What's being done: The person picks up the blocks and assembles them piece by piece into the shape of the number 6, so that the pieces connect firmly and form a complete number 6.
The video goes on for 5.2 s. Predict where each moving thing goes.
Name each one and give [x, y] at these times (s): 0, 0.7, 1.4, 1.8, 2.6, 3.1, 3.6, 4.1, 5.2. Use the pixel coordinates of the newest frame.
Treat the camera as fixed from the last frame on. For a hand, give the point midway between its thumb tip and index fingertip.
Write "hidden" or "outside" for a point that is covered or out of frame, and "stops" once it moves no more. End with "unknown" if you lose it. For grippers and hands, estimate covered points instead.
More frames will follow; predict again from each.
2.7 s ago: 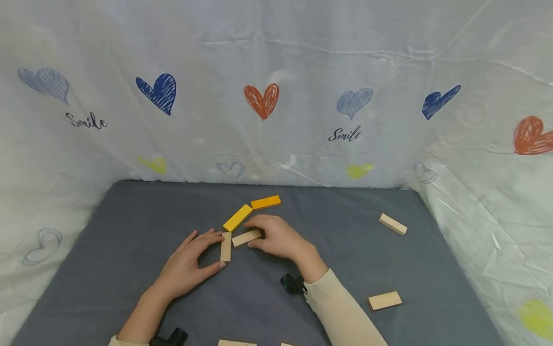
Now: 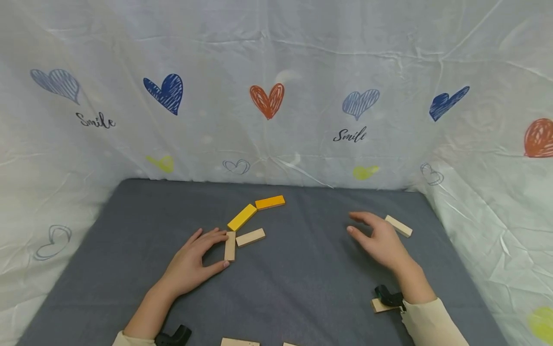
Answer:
right hand: [347, 221] [366, 221] [384, 222] [393, 224] [398, 226] stops

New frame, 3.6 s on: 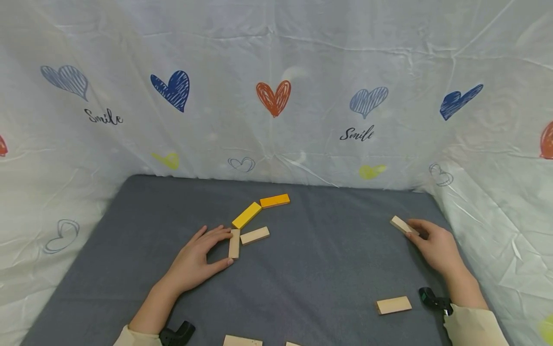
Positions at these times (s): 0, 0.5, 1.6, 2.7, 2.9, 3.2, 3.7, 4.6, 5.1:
pale wooden block: [404, 226] [404, 226] [402, 225] [383, 219] [380, 218] [373, 216] [362, 216] [341, 215] [332, 217]
right hand: [406, 227] [406, 227] [405, 225] [386, 220] [382, 219] [376, 217] [366, 217] [343, 217] [334, 218]

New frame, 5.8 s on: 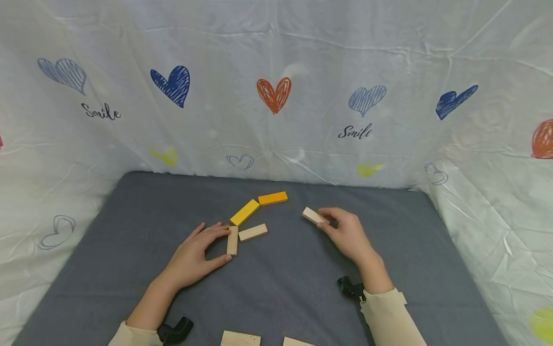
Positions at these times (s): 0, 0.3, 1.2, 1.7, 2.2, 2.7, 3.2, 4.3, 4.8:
pale wooden block: [315, 217] [311, 217] [295, 221] [289, 226] [284, 230] stops
right hand: [317, 218] [311, 219] [296, 222] [289, 226] [284, 231] stops

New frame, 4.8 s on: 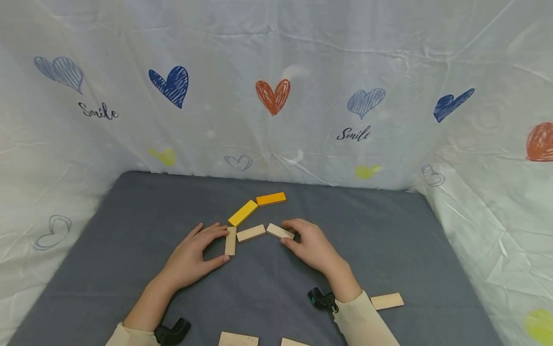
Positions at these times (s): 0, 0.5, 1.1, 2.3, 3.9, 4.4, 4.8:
right hand: [279, 233] [281, 233] [291, 232] [323, 246] [363, 273] [375, 284] [382, 291]

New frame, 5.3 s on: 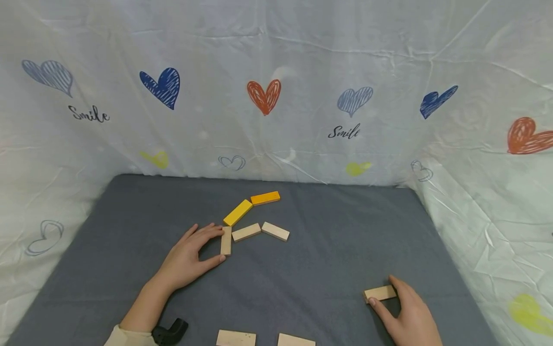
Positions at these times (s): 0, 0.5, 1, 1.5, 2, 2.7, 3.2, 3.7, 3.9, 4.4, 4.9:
tan wooden block: [380, 293] [381, 293] [381, 294] [381, 293] [381, 291] [382, 287] [374, 279] [361, 271] [356, 268] [342, 264] [332, 265]
right hand: [377, 288] [378, 291] [377, 292] [379, 292] [380, 291] [379, 286] [371, 277] [360, 270] [355, 267] [342, 265] [332, 264]

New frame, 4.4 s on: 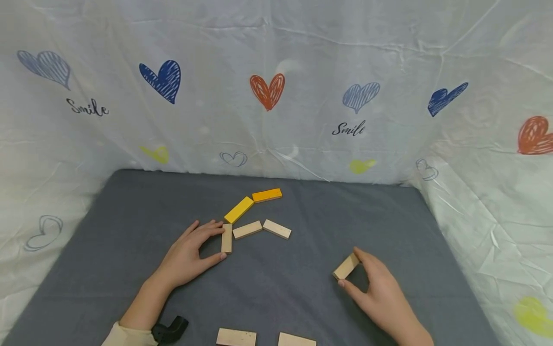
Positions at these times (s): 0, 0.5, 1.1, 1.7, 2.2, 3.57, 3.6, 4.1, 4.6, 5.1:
tan wooden block: [347, 266] [336, 266] [323, 266] [315, 266] [310, 261] [291, 254] stops
right hand: [345, 265] [334, 263] [320, 265] [312, 265] [307, 261] [289, 253] stops

